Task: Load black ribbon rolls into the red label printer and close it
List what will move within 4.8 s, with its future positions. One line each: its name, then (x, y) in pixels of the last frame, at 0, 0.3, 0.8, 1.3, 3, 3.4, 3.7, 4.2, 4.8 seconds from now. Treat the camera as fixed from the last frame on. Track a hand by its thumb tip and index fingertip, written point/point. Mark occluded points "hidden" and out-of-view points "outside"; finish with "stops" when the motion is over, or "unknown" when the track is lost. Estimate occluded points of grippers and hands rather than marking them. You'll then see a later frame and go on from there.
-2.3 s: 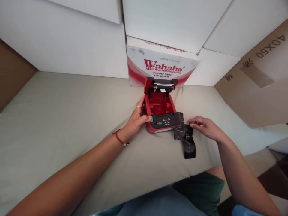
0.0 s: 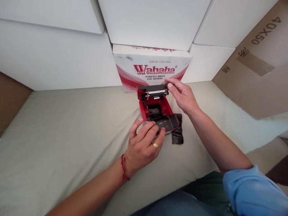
black ribbon roll: (155, 115) (158, 118) (161, 123) (161, 123) (158, 113) (158, 113) (159, 110) (194, 137) (195, 144)
left hand: (157, 135)/(167, 131) (158, 135)/(166, 132) (154, 136)/(160, 125) (146, 124)/(145, 112) (149, 124)/(142, 99) stops
right hand: (167, 82)/(161, 79) (167, 94)/(157, 97) (170, 118)/(160, 114) (170, 118)/(161, 116) (162, 110)/(153, 108) (161, 109)/(157, 108) (165, 110)/(162, 105) (190, 125)/(190, 121) (180, 124)/(176, 121)

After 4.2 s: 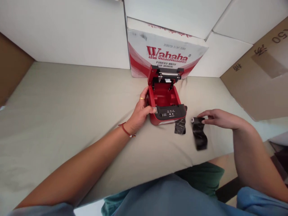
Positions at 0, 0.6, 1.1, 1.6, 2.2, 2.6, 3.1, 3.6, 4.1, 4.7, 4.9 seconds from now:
red and black label printer: (165, 101) (166, 101) (165, 101) (164, 101) (165, 100) (166, 95) (167, 96) (166, 98) (166, 101) stops
black ribbon roll: (180, 125) (182, 122) (172, 106) (167, 104) (163, 103) (167, 100) (167, 101) (168, 110) (170, 110) stops
left hand: (156, 109)/(152, 85) (156, 109)/(151, 85) (156, 110)/(152, 85) (157, 109)/(151, 85) (155, 106)/(149, 86) (167, 124)/(179, 116) (166, 122)/(179, 116) (164, 123)/(180, 117) (150, 107)/(159, 103) (158, 111)/(149, 75) (158, 110)/(149, 78)
right hand: (194, 116)/(194, 114) (184, 115)/(180, 112) (174, 97)/(168, 95) (163, 94)/(159, 93) (177, 126)/(169, 115) (178, 126)/(170, 119) (176, 55)/(166, 60) (176, 104)/(167, 100) (174, 108)/(166, 102) (176, 125)/(170, 117) (176, 126)/(170, 117)

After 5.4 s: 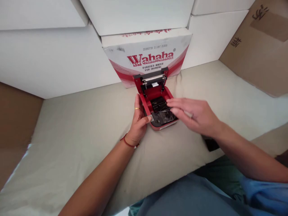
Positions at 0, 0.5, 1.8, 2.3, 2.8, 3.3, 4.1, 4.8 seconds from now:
black ribbon roll: (211, 144) (211, 144) (206, 128) (172, 112) (165, 109) (156, 106) (166, 114) (163, 116)
black ribbon roll: (160, 107) (162, 111) (179, 144) stops
right hand: (173, 110)/(166, 110) (161, 104)/(157, 102) (202, 119)/(196, 116) (176, 105)/(166, 103) (158, 98)/(153, 98) (159, 74)/(160, 81) (173, 94)/(162, 96) (173, 106)/(163, 103)

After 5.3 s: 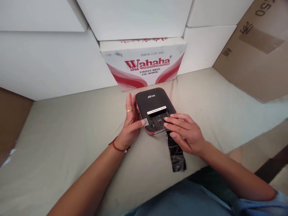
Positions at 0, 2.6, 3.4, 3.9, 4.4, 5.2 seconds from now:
black ribbon roll: (176, 153) (181, 153) (160, 109) (153, 112) (154, 111) (155, 112)
left hand: (145, 118)/(130, 92) (150, 116)/(138, 93) (149, 118)/(138, 94) (150, 116)/(138, 93) (147, 121)/(138, 101) (162, 132)/(176, 121)
right hand: (171, 133)/(159, 127) (185, 146)/(173, 142) (158, 102)/(154, 99) (156, 115)/(151, 114) (169, 133)/(158, 127) (160, 82)/(153, 84)

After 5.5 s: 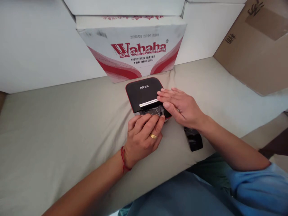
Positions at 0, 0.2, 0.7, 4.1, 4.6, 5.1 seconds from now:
black ribbon roll: (194, 139) (194, 139) (194, 139) (166, 104) (160, 104) (147, 106)
black ribbon roll: (153, 111) (160, 150) stops
left hand: (157, 126)/(169, 117) (155, 125)/(160, 114) (133, 105)/(126, 85) unknown
right hand: (162, 102)/(152, 98) (162, 106)/(152, 101) (163, 108)/(153, 101) (159, 108)/(156, 99) (150, 96)/(144, 93) (162, 132)/(147, 120)

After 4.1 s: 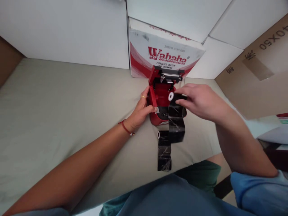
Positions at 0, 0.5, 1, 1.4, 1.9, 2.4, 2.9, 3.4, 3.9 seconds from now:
red and black label printer: hidden hidden (164, 99) (166, 96) (167, 97) (170, 101) (169, 101) (169, 101) (165, 100)
black ribbon roll: (177, 107) (169, 106) (164, 104) (164, 101) (167, 103) (169, 111) (168, 108) stops
right hand: (174, 108)/(171, 100) (163, 97)/(158, 94) (174, 128)/(164, 115) (170, 129)/(164, 111) (192, 67)/(182, 53) (185, 95)/(172, 85) (178, 107)/(169, 100) (176, 121)/(167, 111) (179, 123)/(173, 112)

